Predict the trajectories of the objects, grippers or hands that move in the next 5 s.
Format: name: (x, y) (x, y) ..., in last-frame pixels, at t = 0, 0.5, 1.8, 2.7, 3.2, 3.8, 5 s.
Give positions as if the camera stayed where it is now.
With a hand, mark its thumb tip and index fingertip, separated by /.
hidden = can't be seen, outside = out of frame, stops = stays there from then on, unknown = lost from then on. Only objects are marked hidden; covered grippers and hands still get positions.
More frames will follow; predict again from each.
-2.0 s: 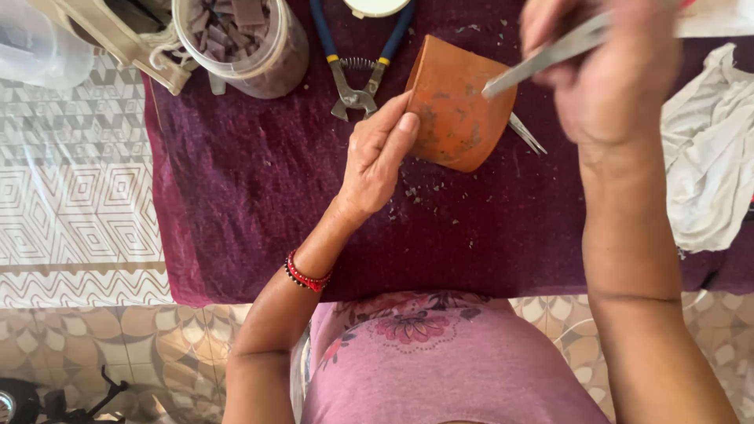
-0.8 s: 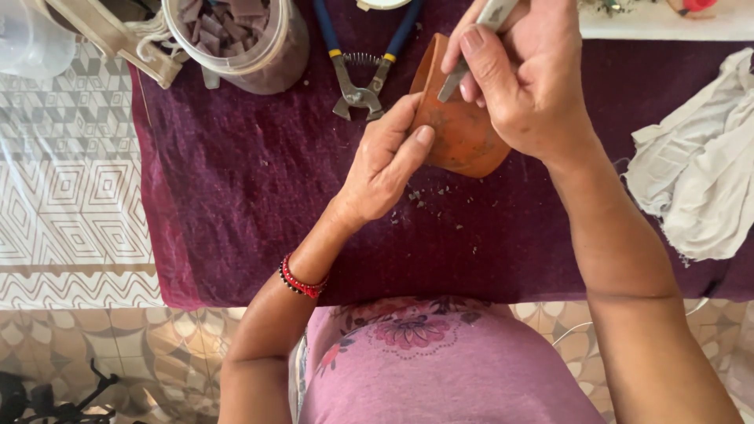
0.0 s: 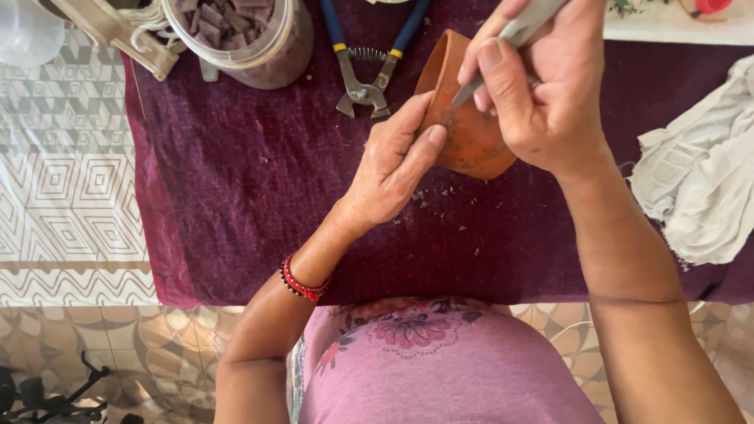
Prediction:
flat metal scraping tool: (503, 44) (499, 48) (513, 46) (514, 47) (505, 55) (495, 65) (504, 63)
right hand: (483, 39)/(515, 17) (476, 44)/(507, 22) (490, 41)/(511, 26) (494, 37)/(512, 25) (485, 49)/(507, 37) (468, 64)/(497, 50) (475, 61)/(510, 45)

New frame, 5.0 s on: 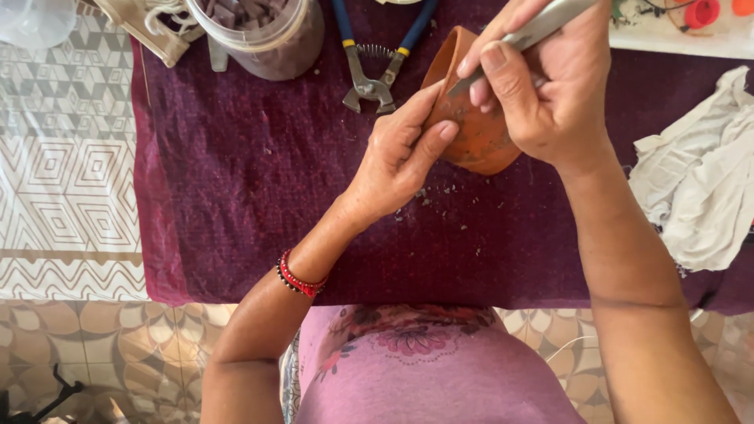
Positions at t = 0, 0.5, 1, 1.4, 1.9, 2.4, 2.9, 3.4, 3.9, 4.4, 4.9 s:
right hand: (487, 39)/(522, 24) (480, 38)/(499, 29) (470, 49)/(474, 51) (477, 46)/(499, 35) (491, 33)/(509, 22) (492, 33)/(509, 26) (487, 44)/(494, 39) (497, 36)/(508, 33) (490, 43)/(497, 42) (481, 52)/(491, 48) (498, 39)/(505, 39)

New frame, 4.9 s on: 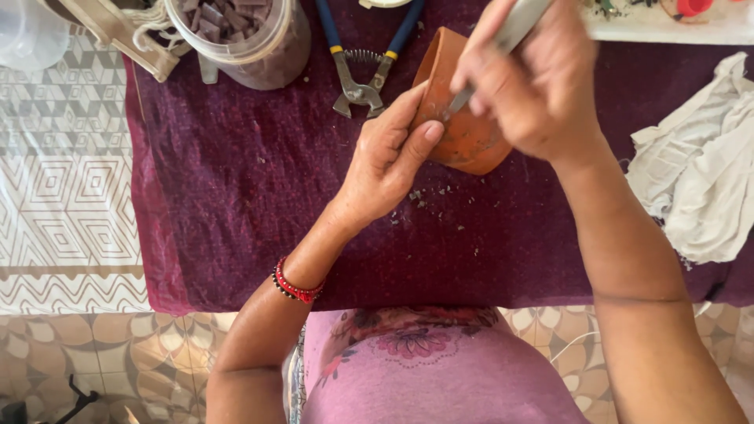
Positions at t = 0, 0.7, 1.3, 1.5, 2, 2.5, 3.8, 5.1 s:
orange terracotta pot: (463, 112) (481, 105) (472, 104) (478, 107) (477, 107) (483, 111) (475, 109) (488, 119)
flat metal scraping tool: (498, 47) (516, 39) (517, 39) (519, 36) (520, 30) (523, 31) (514, 28) (487, 37)
left hand: (436, 126)/(440, 80) (419, 117)/(466, 95) (436, 153)/(414, 146) (444, 115)/(447, 96) (424, 111)/(435, 106) (425, 94)/(423, 114) (440, 192)/(439, 159) (451, 145)/(465, 128)
right hand: (475, 41)/(482, 41) outside/(489, 62) outside/(486, 45) outside/(491, 52) (505, 1)/(491, 63) (500, 14)/(491, 42) (496, 17)/(476, 59) (459, 35)/(458, 40)

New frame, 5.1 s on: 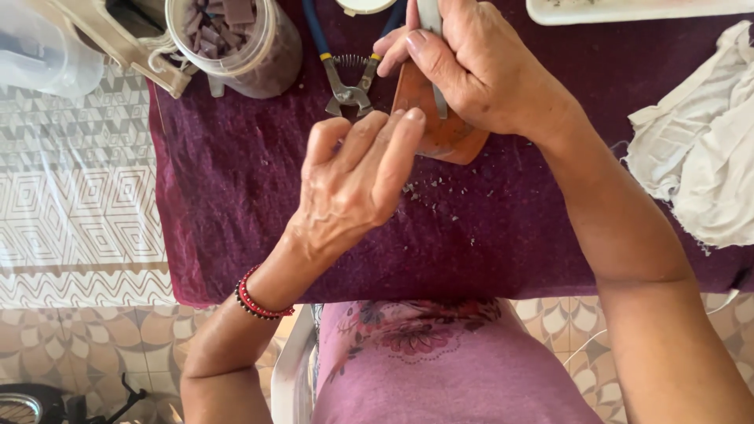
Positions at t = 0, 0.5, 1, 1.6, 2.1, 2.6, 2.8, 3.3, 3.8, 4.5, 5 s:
left hand: (408, 133)/(415, 116) (417, 125)/(419, 132) (387, 122)/(406, 139) (384, 116)/(401, 113) (388, 114)/(396, 113) (413, 124)/(400, 109) (401, 105)/(397, 108) (382, 102)/(387, 109) (384, 82)/(379, 92) (396, 102)/(395, 124) (395, 98)/(401, 88)
right hand: (402, 32)/(410, 37) (401, 39)/(405, 42) (402, 43)/(403, 44) (401, 48)/(404, 45) (401, 47)/(403, 42) (405, 33)/(402, 42) (405, 38)/(404, 44) (405, 40)/(403, 43) (400, 33)/(400, 51) (405, 36)/(406, 43) (407, 41)/(412, 44)

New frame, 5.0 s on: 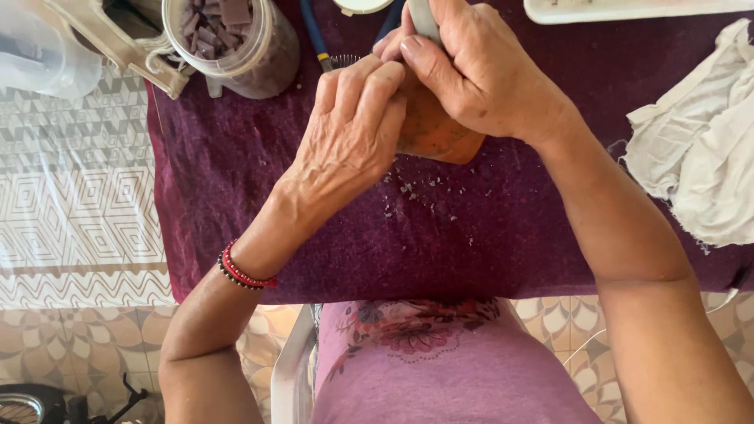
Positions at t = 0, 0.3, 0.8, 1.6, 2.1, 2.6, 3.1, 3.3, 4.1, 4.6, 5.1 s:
flat metal scraping tool: (425, 31) (425, 34) (423, 33) (425, 33) (426, 32) (426, 32) (424, 31) (421, 32) (427, 15) (446, 51) (413, 30)
left hand: (391, 97)/(397, 87) (382, 74)/(390, 39) (395, 115)/(397, 105) (401, 99)/(394, 120) (387, 95)/(382, 118) (401, 105)/(392, 128) (393, 80)/(390, 113) (396, 85)/(399, 99) (415, 142)/(408, 147) (416, 144)/(373, 101) (409, 126)/(413, 109)
right hand: (402, 40)/(408, 43) (398, 43)/(403, 43) (396, 43)/(398, 44) (402, 40)/(406, 43) (397, 44)/(410, 46) (400, 45)/(406, 45) (404, 44)/(407, 41) (398, 48)/(403, 43) (412, 19)/(382, 62) outside/(407, 31) (407, 16)/(402, 25)

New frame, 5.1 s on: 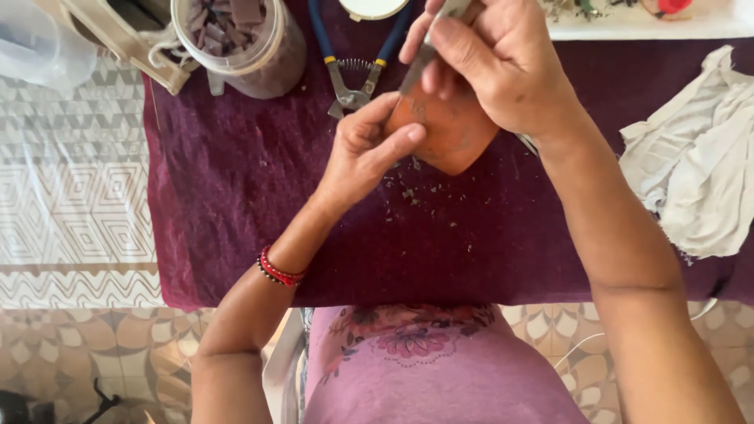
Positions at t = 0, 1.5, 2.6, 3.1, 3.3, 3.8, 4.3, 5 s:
flat metal scraping tool: (435, 35) (427, 38) (423, 39) (429, 34) (425, 41) (422, 45) (426, 42) (421, 48)
left hand: (421, 130)/(424, 113) (428, 139)/(433, 121) (424, 138)/(411, 144) (426, 137)/(427, 132) (426, 139)/(418, 140) stops
right hand: (430, 21)/(423, 30) (420, 11)/(424, 16) (408, 34)/(418, 31) (415, 30)/(423, 30) (410, 41)/(417, 40) (404, 47)/(411, 46) (407, 41)/(414, 46) (410, 19)/(413, 64)

